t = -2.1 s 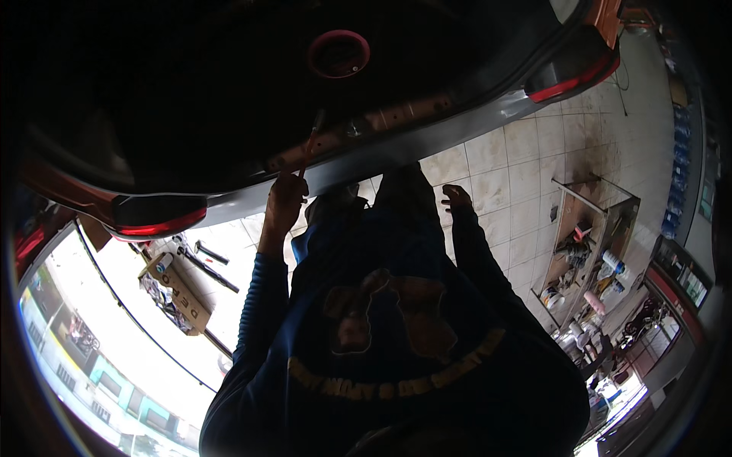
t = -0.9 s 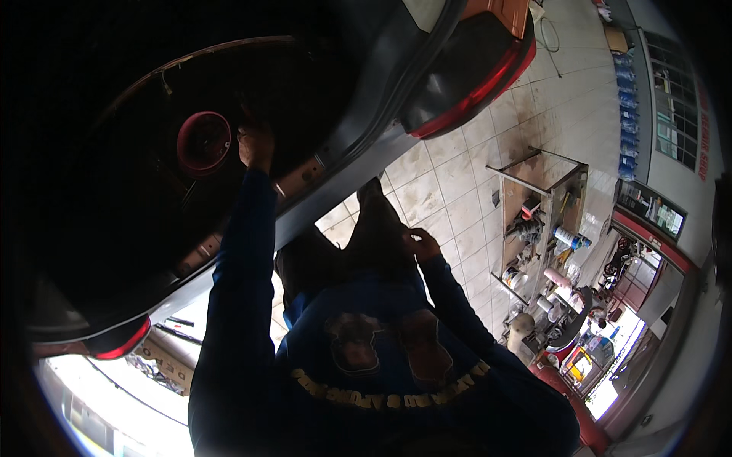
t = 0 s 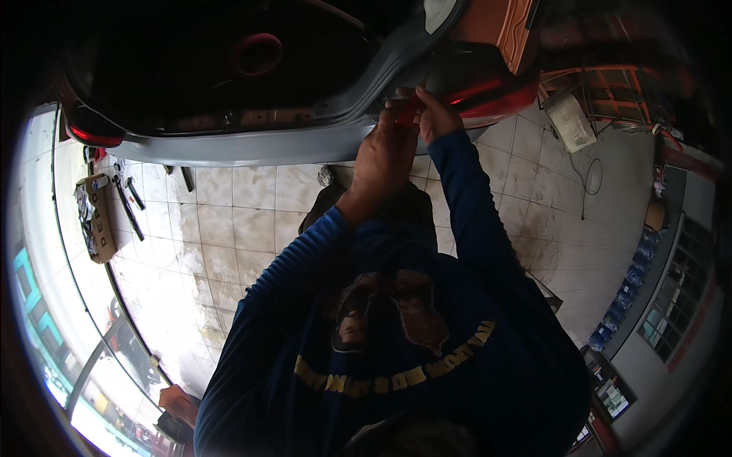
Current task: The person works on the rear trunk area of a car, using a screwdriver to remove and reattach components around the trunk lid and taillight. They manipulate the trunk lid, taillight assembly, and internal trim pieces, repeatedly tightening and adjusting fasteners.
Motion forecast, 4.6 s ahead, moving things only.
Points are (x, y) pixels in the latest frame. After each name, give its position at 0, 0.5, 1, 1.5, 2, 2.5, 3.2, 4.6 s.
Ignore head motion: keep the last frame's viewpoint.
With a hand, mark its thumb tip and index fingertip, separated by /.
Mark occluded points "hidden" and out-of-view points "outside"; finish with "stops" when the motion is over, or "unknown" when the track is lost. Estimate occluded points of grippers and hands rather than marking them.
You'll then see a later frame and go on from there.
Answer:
orange-handled screwdriver: (403, 112) (410, 95) (421, 97) (423, 99) (427, 97) (426, 96) (426, 108) (425, 106)
left hand: (413, 132)/(400, 105) (426, 118)/(416, 98) (437, 122)/(426, 101) (439, 120)/(434, 97) (440, 114)/(421, 102) (430, 125)/(420, 124) (441, 135)/(416, 128) (430, 119)/(416, 126)
right hand: (419, 87)/(401, 86) (402, 92)/(393, 92) (411, 89)/(401, 94) (415, 86)/(402, 90) (427, 93)/(407, 98) (434, 95)/(409, 105) (421, 100)/(407, 110) (446, 139)/(424, 151)

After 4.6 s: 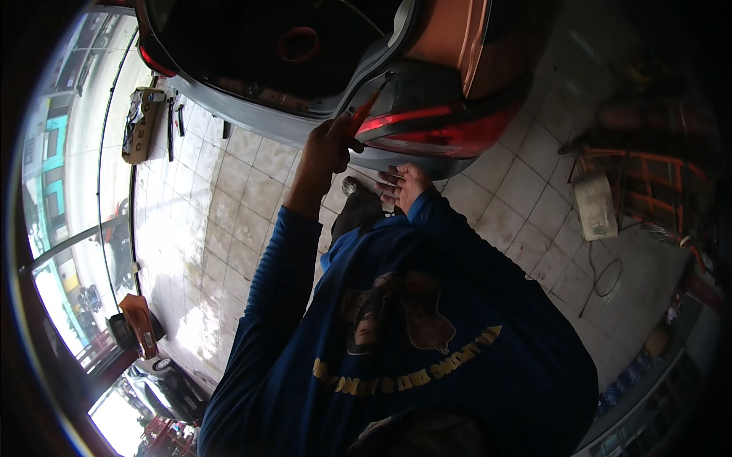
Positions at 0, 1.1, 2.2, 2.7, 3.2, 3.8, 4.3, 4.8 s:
orange-handled screwdriver: (363, 113) (284, 231) (274, 297) (259, 303) (214, 282) (208, 247) (216, 239) (206, 247)
left hand: (358, 125)/(354, 131) (296, 231)/(300, 234) (276, 296)/(282, 299) (260, 302)/(267, 304) (217, 281)/(220, 283) (209, 246)/(211, 247) (221, 235)/(223, 238) (209, 248)/(211, 250)
right hand: (404, 157)/(385, 164) (473, 150)/(442, 145) (452, 164)/(444, 167) (297, 180)/(313, 184) (231, 227)/(238, 221) (209, 287)/(211, 275) (195, 285)/(199, 278) (205, 279)/(211, 270)

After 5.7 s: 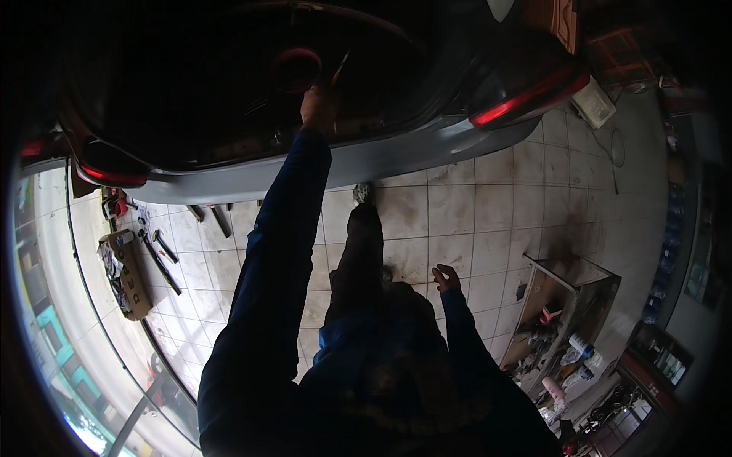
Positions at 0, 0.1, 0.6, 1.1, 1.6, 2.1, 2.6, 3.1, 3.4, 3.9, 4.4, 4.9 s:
orange-handled screwdriver: (335, 79) (332, 69) (344, 80) (449, 123) (469, 173) (455, 188) (442, 201) (445, 210) (446, 209) (386, 273) (371, 321) (311, 331)
red taillight assembly: (528, 87) (528, 87) (528, 87) (528, 78) (556, 130) (525, 176) (506, 167) (495, 169) stops
left hand: (332, 90)/(326, 90) (336, 74)/(329, 76) (354, 80)/(347, 87) (458, 104)/(461, 122) (486, 161)/(485, 169) (480, 191)/(468, 179) (467, 202)/(460, 198) (462, 214)/(452, 209) (459, 218)/(457, 202) (402, 276)/(390, 273) (377, 317)/(374, 317) (315, 322)/(315, 321)
right hand: (431, 268)/(436, 265) (436, 258)/(441, 255) (541, 158)/(535, 156) (569, 43)/(551, 40) (593, 81)/(568, 68) (558, 160)/(545, 153) (540, 149)/(519, 144) (507, 144)/(497, 146) (510, 142)/(499, 143) (530, 156)/(519, 166) (480, 227)/(484, 228) (403, 214)/(410, 210)

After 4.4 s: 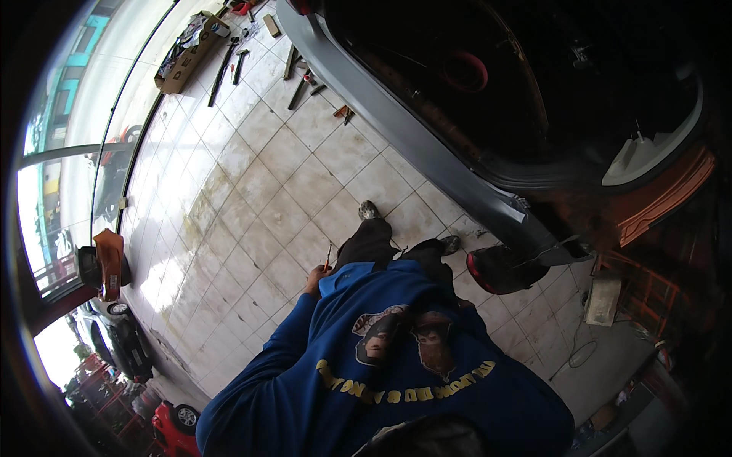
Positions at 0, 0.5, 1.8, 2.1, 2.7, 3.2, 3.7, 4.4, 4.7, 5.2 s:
orange-handled screwdriver: (327, 265) (285, 227) hidden hidden hidden hidden hidden hidden hidden hidden
gray rear bumper: (391, 123) (391, 123) (391, 123) (391, 123) (391, 123) (391, 123) (417, 157) (419, 156) (447, 160) (445, 167)
left hand: (335, 267)/(331, 266) (295, 224)/(295, 224) (457, 87)/(459, 87) (457, 93)/(459, 92) (462, 194)/(463, 186) (442, 193)/(447, 200) (441, 179)/(444, 178) (451, 198)/(449, 184) (474, 210)/(472, 203) (541, 210)/(539, 205)
right hand: (455, 290)/(455, 295) (425, 226)/(430, 230) (392, 238)/(396, 242) (417, 203)/(423, 208) (459, 203)/(469, 201) (510, 241)/(515, 244) (529, 222)/(534, 228) (545, 211)/(550, 213) (542, 206)/(547, 209) (539, 200)/(540, 202)

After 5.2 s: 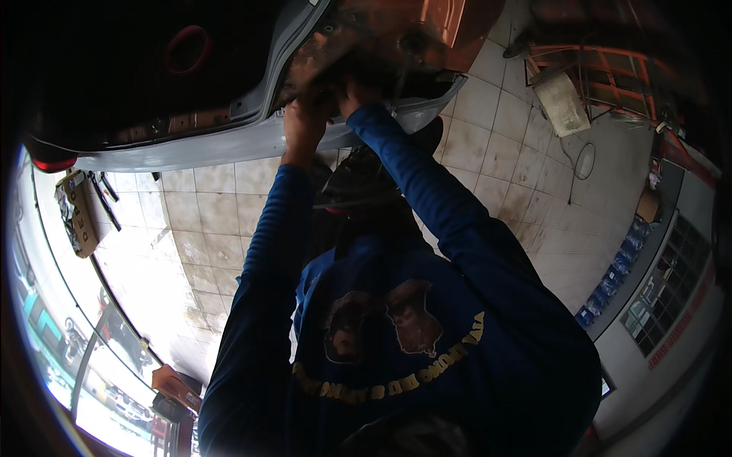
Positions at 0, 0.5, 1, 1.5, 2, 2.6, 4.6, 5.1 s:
gray rear bumper: (223, 149) (196, 153) (196, 157) (207, 148) (213, 151) (240, 146) (264, 130) (272, 115)
left hand: (333, 96)/(330, 90) (310, 139)/(304, 133) (295, 126)/(296, 119) (301, 159)/(309, 159) (291, 142)/(302, 132) (289, 142)/(298, 134) (449, 111)/(437, 96) (452, 98)/(444, 97)
right hand: (327, 85)/(340, 81) (319, 123)/(336, 102) (320, 114)/(335, 99) (320, 114)/(335, 98) (308, 121)/(318, 109) (466, 91)/(472, 80) (448, 96)/(460, 77) (456, 80)/(466, 72)

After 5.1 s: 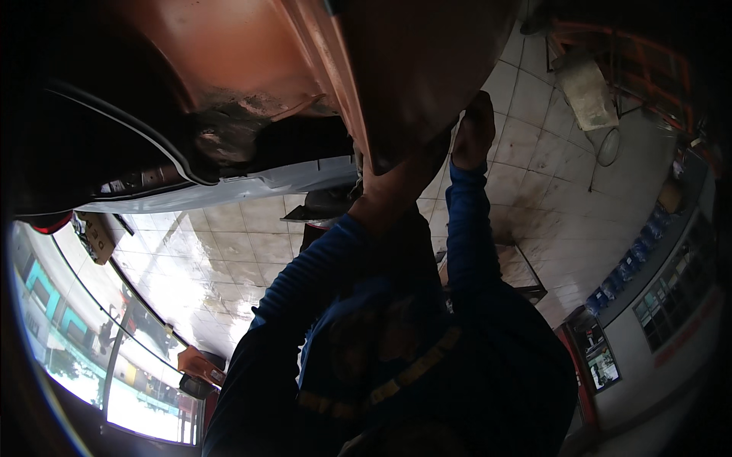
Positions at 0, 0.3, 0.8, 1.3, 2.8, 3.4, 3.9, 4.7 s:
gray rear bumper: (217, 194) (217, 193) (227, 194) (185, 219) (205, 190) (177, 198) (182, 198) (389, 120)
left hand: (436, 136)/(425, 133) (429, 137)/(425, 128) (428, 143)/(420, 135) (423, 146)/(414, 125) (357, 188)/(358, 173) (188, 85)/(186, 90) (209, 187)/(209, 180) (409, 146)/(392, 134)
right hand: (442, 109)/(458, 95) (451, 85)/(458, 87) (419, 130)/(446, 111) (413, 128)/(445, 83) (441, 62)/(434, 61) (476, 113)/(468, 108) (463, 102)/(461, 96) (409, 81)/(405, 62)

